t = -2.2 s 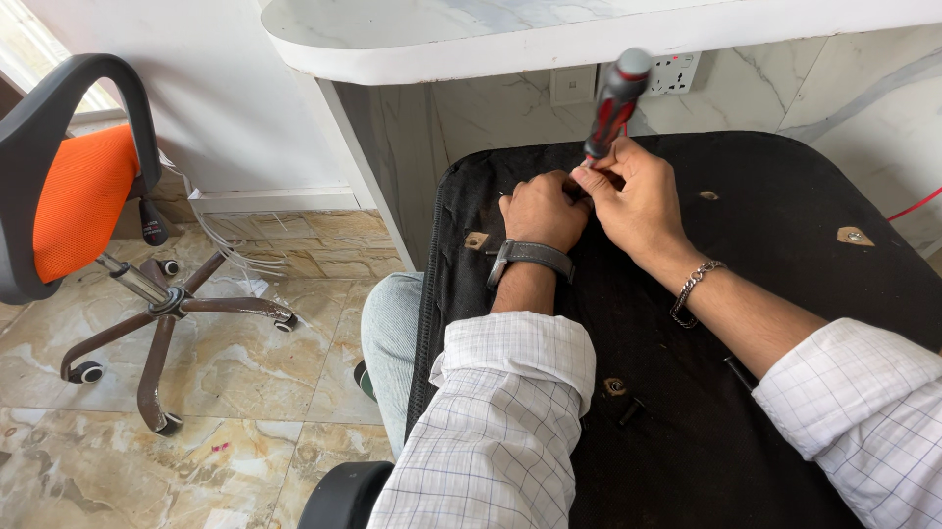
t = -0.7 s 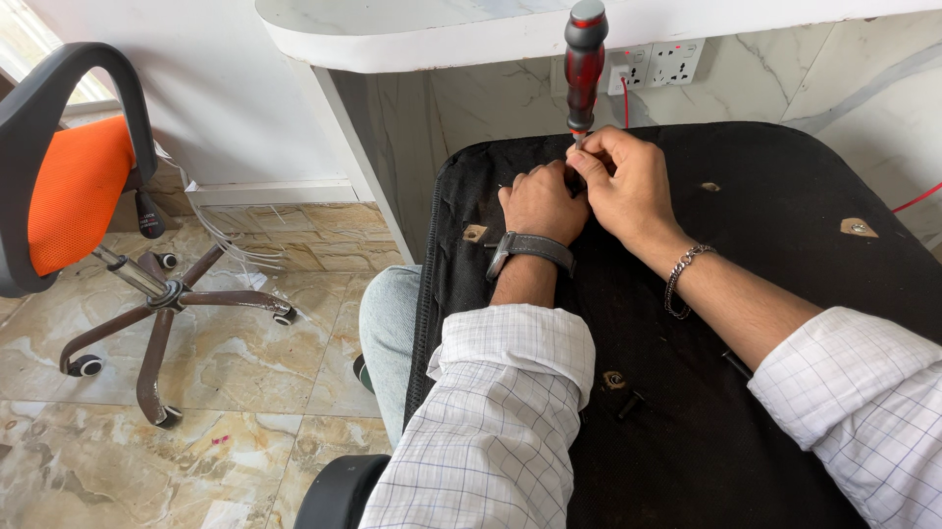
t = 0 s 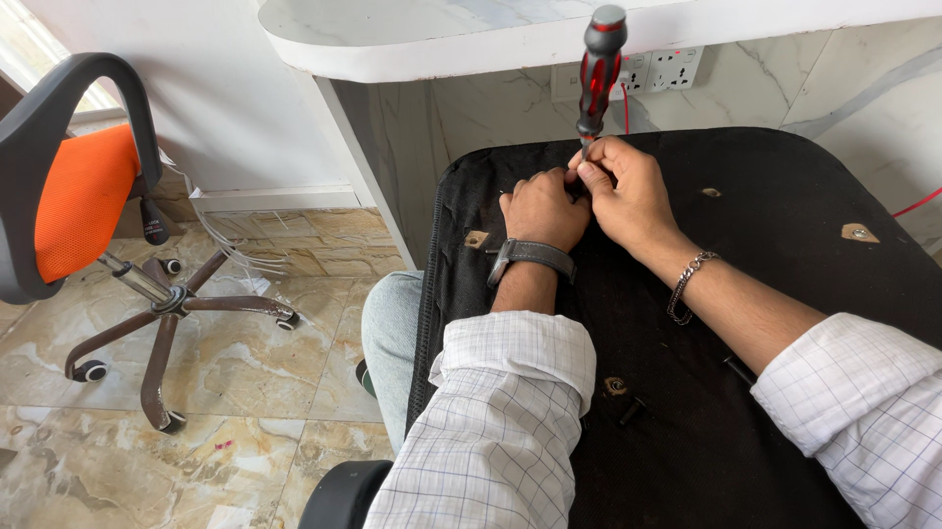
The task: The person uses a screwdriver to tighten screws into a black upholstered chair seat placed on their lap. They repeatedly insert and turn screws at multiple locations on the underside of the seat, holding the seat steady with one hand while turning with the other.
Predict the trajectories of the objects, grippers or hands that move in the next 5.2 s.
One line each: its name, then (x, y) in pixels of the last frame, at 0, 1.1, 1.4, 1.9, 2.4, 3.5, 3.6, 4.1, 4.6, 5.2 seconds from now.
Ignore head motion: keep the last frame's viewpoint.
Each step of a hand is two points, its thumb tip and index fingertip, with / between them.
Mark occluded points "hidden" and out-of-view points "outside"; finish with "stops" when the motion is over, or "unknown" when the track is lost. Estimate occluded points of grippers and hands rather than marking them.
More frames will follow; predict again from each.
red and black screwdriver: (595, 94) (592, 108) (587, 97) (565, 103) (540, 114) (620, 94) (631, 92) (630, 96) (623, 96) (607, 98)
left hand: (580, 198)/(571, 183) (575, 189)/(570, 195) (578, 188)/(570, 187) (580, 189)/(572, 190) (573, 187)/(575, 189) (591, 182)/(585, 177) (585, 192)/(585, 178) (580, 197)/(578, 185) (584, 191)/(579, 186) (582, 187)/(575, 184)
right hand: (580, 166)/(575, 171) (572, 173)/(585, 178) (572, 171)/(576, 174) (576, 172)/(585, 170) (570, 174)/(584, 162) (587, 152)/(590, 161) (592, 151)/(597, 161) (588, 154)/(592, 158) (583, 157)/(586, 156) (581, 159)/(578, 156)

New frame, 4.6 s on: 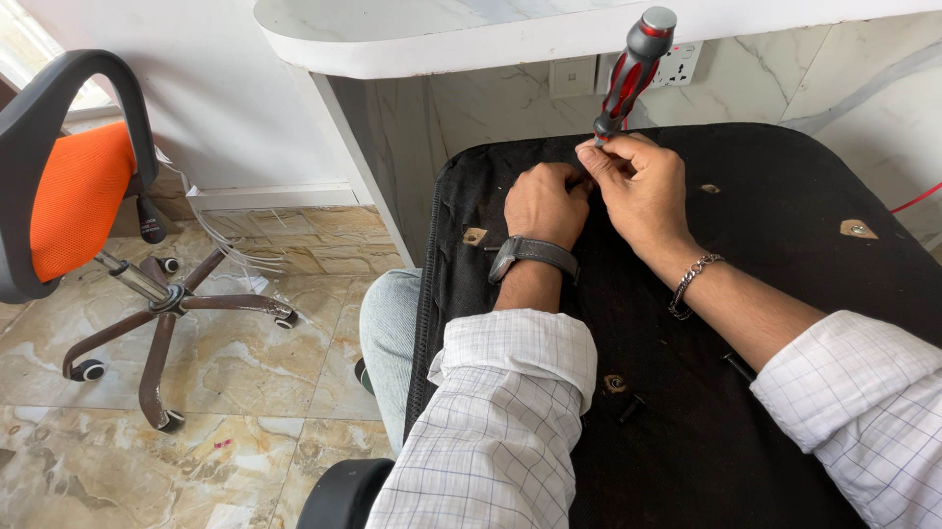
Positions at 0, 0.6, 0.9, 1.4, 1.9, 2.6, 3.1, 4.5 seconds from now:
red and black screwdriver: (623, 91) (607, 93) (580, 100) (620, 99) (626, 98) stops

